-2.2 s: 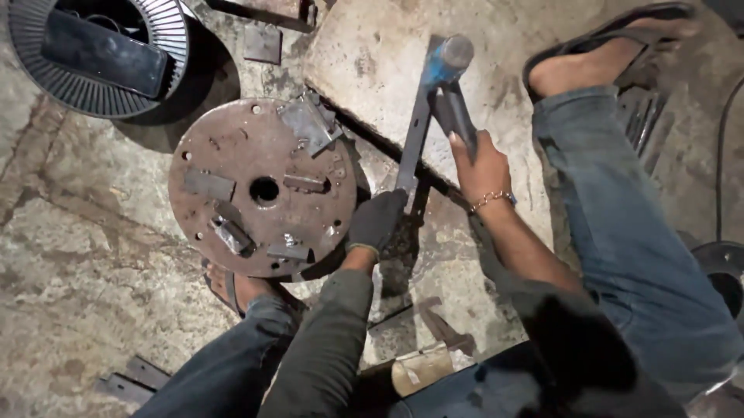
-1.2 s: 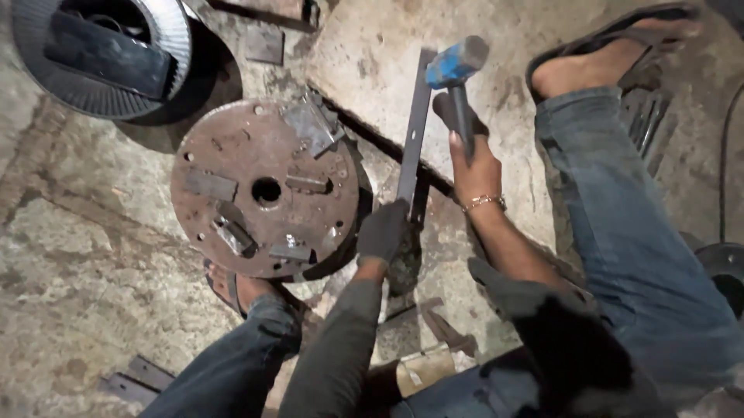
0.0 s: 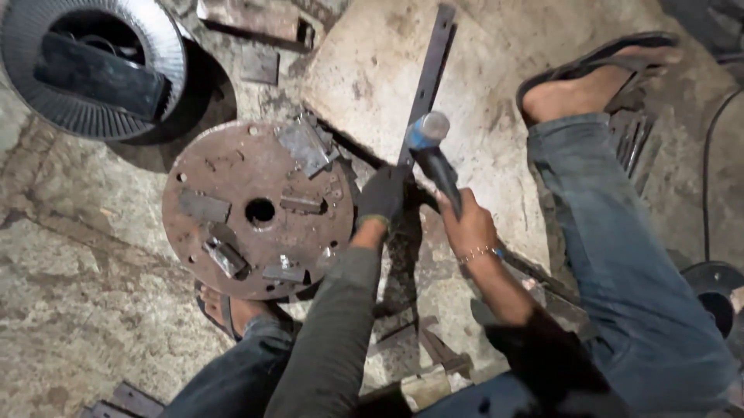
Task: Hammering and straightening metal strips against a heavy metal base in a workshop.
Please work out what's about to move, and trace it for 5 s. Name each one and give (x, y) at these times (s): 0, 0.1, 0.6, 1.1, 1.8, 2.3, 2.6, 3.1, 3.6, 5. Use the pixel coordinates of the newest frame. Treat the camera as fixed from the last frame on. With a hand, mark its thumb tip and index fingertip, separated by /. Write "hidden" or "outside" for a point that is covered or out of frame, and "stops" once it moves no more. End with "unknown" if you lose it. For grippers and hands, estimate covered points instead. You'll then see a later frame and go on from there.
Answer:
blue-headed hammer: (445, 178) (442, 174) (441, 150) (440, 128) (483, 145) (473, 150) stops
flat metal strip with holes: (424, 93) (419, 98) (406, 141) (406, 172) (421, 197) (429, 187) (430, 219) (441, 215) (425, 232) (411, 240)
long rusty metal bar: hidden hidden hidden (366, 246) (366, 246) (366, 246) (361, 273) (403, 240) (410, 203) (396, 207)
left hand: (404, 166)/(402, 180) (402, 171)/(401, 183) (396, 223)/(400, 218) (396, 258)/(400, 254) (422, 282)/(419, 278) (423, 277)/(416, 273) (376, 280)/(352, 278) (418, 252)/(407, 231) (416, 208)/(398, 179) (379, 191)/(383, 176)
right hand: (441, 194)/(457, 195) (435, 193)/(451, 192) (434, 169)/(450, 172) (435, 150)/(453, 157) (475, 193)/(490, 178) (425, 206)/(430, 193) (435, 262)/(439, 230) (441, 247)/(448, 217) (422, 252)/(431, 220) (418, 258)/(418, 231)

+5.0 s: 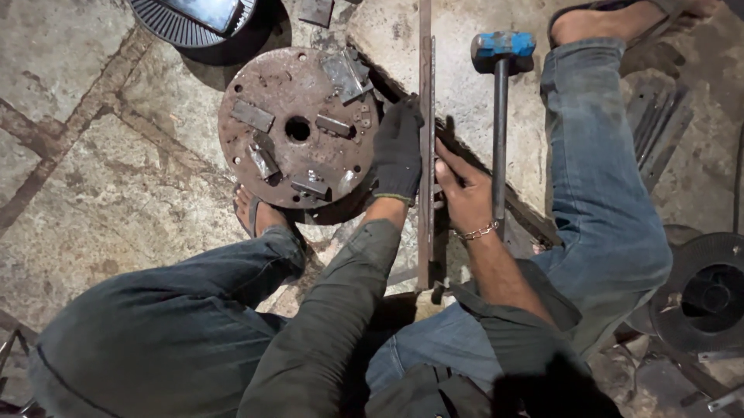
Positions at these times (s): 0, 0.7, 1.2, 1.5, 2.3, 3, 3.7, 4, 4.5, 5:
blue-headed hammer: (501, 110) (501, 110) (501, 110) (501, 110) (501, 110) (488, 89) (459, 77) (454, 67) (457, 62) (465, 59)
flat metal strip with holes: (432, 151) (435, 148) (436, 145) (433, 146) (440, 127) (446, 44) (447, 44) (447, 49) (440, 67) (452, 55)
long rusty metal bar: (424, 139) (427, 140) (427, 138) (426, 142) (399, 201) (400, 186) stops
left hand: (410, 109)/(416, 101) (411, 108)/(418, 104) (410, 106)/(417, 105) (409, 111)/(413, 104) (406, 180)/(386, 168) (429, 90)/(423, 100) (424, 92)/(427, 112) (423, 113)/(426, 109) (418, 134)/(422, 133) (431, 111)/(431, 119)
right hand: (437, 165)/(440, 145) (442, 165)/(442, 146) (434, 169)/(441, 143) (433, 169)/(440, 143) (437, 125)/(453, 104) (476, 111)/(493, 112) (445, 103)/(453, 109) (442, 93)/(453, 99) (447, 89)/(456, 98) (452, 91)/(462, 95)

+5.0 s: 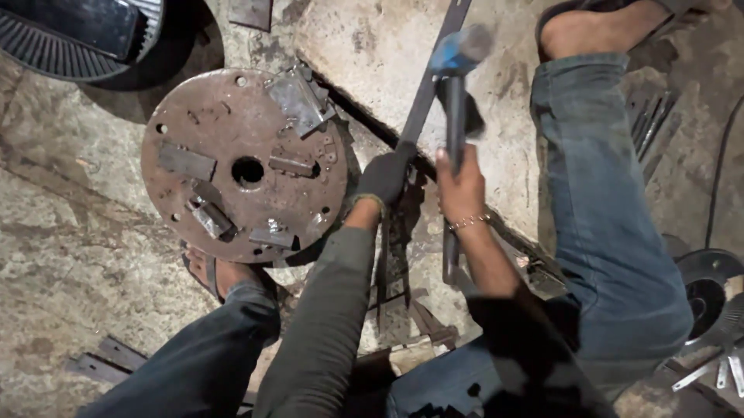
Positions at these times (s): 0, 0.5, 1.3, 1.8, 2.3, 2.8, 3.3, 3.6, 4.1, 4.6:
blue-headed hammer: (456, 122) (442, 139) (474, 125) (489, 144) (489, 180) stops
flat metal strip with holes: (429, 84) (426, 77) (424, 109) (421, 165) (434, 197) (446, 218) (430, 213) (425, 212) (427, 209) (425, 203)
long rusty metal bar: (382, 258) (382, 258) (382, 258) (382, 258) (382, 258) (382, 258) (385, 249) (410, 218) (425, 200) (418, 196)
left hand: (410, 155)/(409, 158) (417, 149)/(416, 153) (407, 195)/(406, 194) (415, 246)/(412, 259) (450, 284)/(419, 293) (400, 259)/(376, 256) (390, 248)/(374, 246) (411, 206)/(403, 184) (418, 191)/(409, 161) (412, 185)/(409, 158)
right hand: (439, 152)/(449, 150) (426, 172)/(438, 172) (446, 151)/(455, 154) (463, 155)/(487, 145) (415, 180)/(443, 163) (440, 229)/(449, 201) (431, 229)/(439, 208) (424, 218)/(429, 197) (428, 217)/(432, 196) (429, 215)/(428, 202)

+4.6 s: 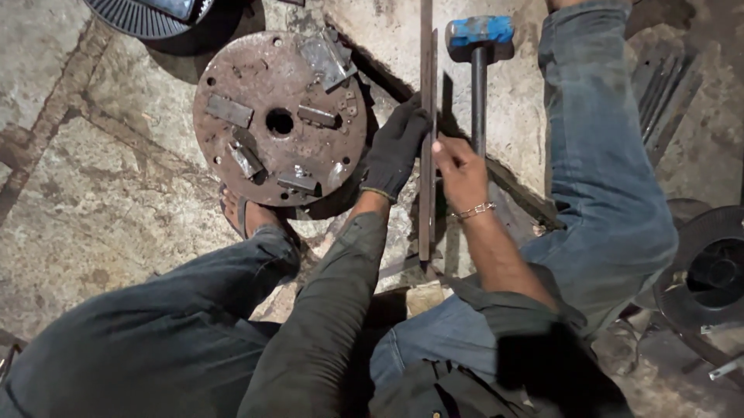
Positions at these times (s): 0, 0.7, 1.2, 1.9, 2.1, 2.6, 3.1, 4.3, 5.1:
long rusty metal bar: (425, 125) (422, 124) (419, 119) (410, 117) (412, 116) (424, 114) (422, 114) (424, 120) (428, 121)
left hand: (420, 116)/(420, 97) (418, 115)/(414, 96) (411, 115)/(412, 97) (403, 107)/(406, 100) (405, 111)/(407, 97) (418, 106)/(413, 89) (418, 107)/(413, 92) (415, 101)/(419, 91) (422, 109)/(426, 97)
right hand: (436, 148)/(437, 141) (430, 148)/(434, 134) (428, 147)/(432, 132) (432, 146)/(443, 125) (432, 142)/(436, 129) (427, 145)/(439, 128) (427, 143)/(439, 125) (437, 137)/(441, 120) (446, 137)/(448, 122)

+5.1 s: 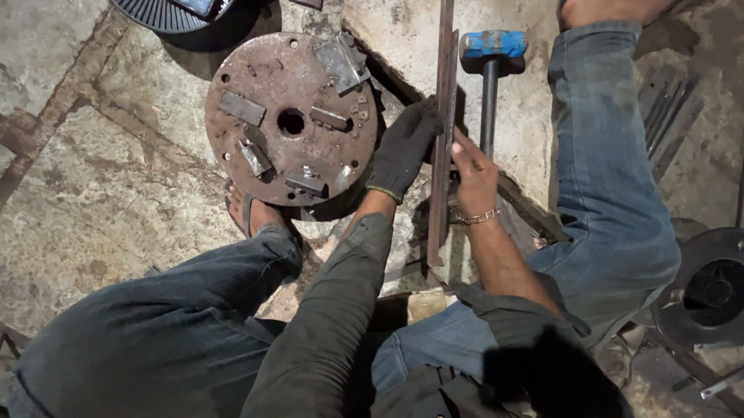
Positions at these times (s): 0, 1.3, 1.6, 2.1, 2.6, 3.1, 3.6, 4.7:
blue-headed hammer: (489, 104) (489, 104) (489, 104) (482, 92) (481, 53) (460, 75) (462, 54) (445, 83)
flat metal strip with holes: (450, 137) (442, 143) (439, 117) (432, 70) (451, 27) (447, 38) (438, 58) (437, 37)
long rusty metal bar: (441, 130) (414, 165) (398, 171) (396, 156) stops
left hand: (433, 117)/(436, 105) (420, 153)/(404, 147) (410, 176)/(394, 178) (420, 116)/(423, 132) (434, 89)/(428, 115) (430, 104)/(431, 114) (424, 117)/(421, 139) (426, 108)/(429, 117)
right hand: (455, 146)/(457, 130) (433, 147)/(451, 122) (429, 117)/(447, 100) (467, 114)/(490, 104) (467, 73)/(467, 94) (450, 96)/(458, 112) (457, 73)/(468, 79) (441, 108)/(451, 119)

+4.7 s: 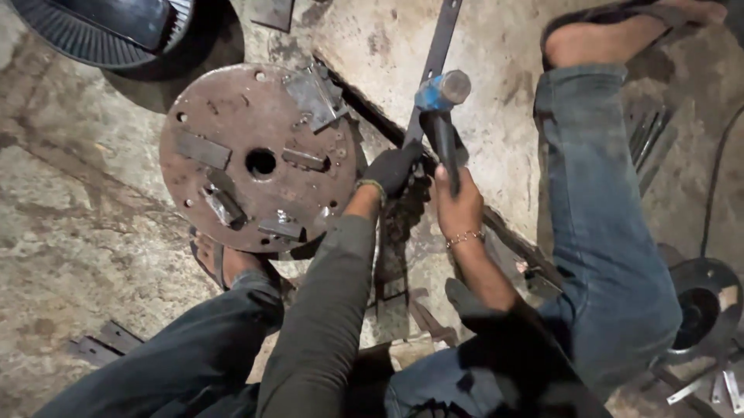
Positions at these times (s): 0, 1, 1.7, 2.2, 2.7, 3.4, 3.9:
blue-headed hammer: (446, 145) (458, 139) (436, 139) (460, 147) (470, 152) stops
flat metal strip with holes: (431, 75) (429, 113) (413, 191) (400, 189) (389, 188) (420, 165) (398, 172)
left hand: (419, 155)/(420, 160) (422, 179)/(422, 195) (425, 205)/(426, 202) unknown
right hand: (440, 169)/(448, 174) (445, 161)/(452, 175) (417, 156)/(425, 164) (438, 168)/(456, 155) (377, 197)/(405, 177) (409, 199)/(435, 169) (393, 204)/(410, 179)

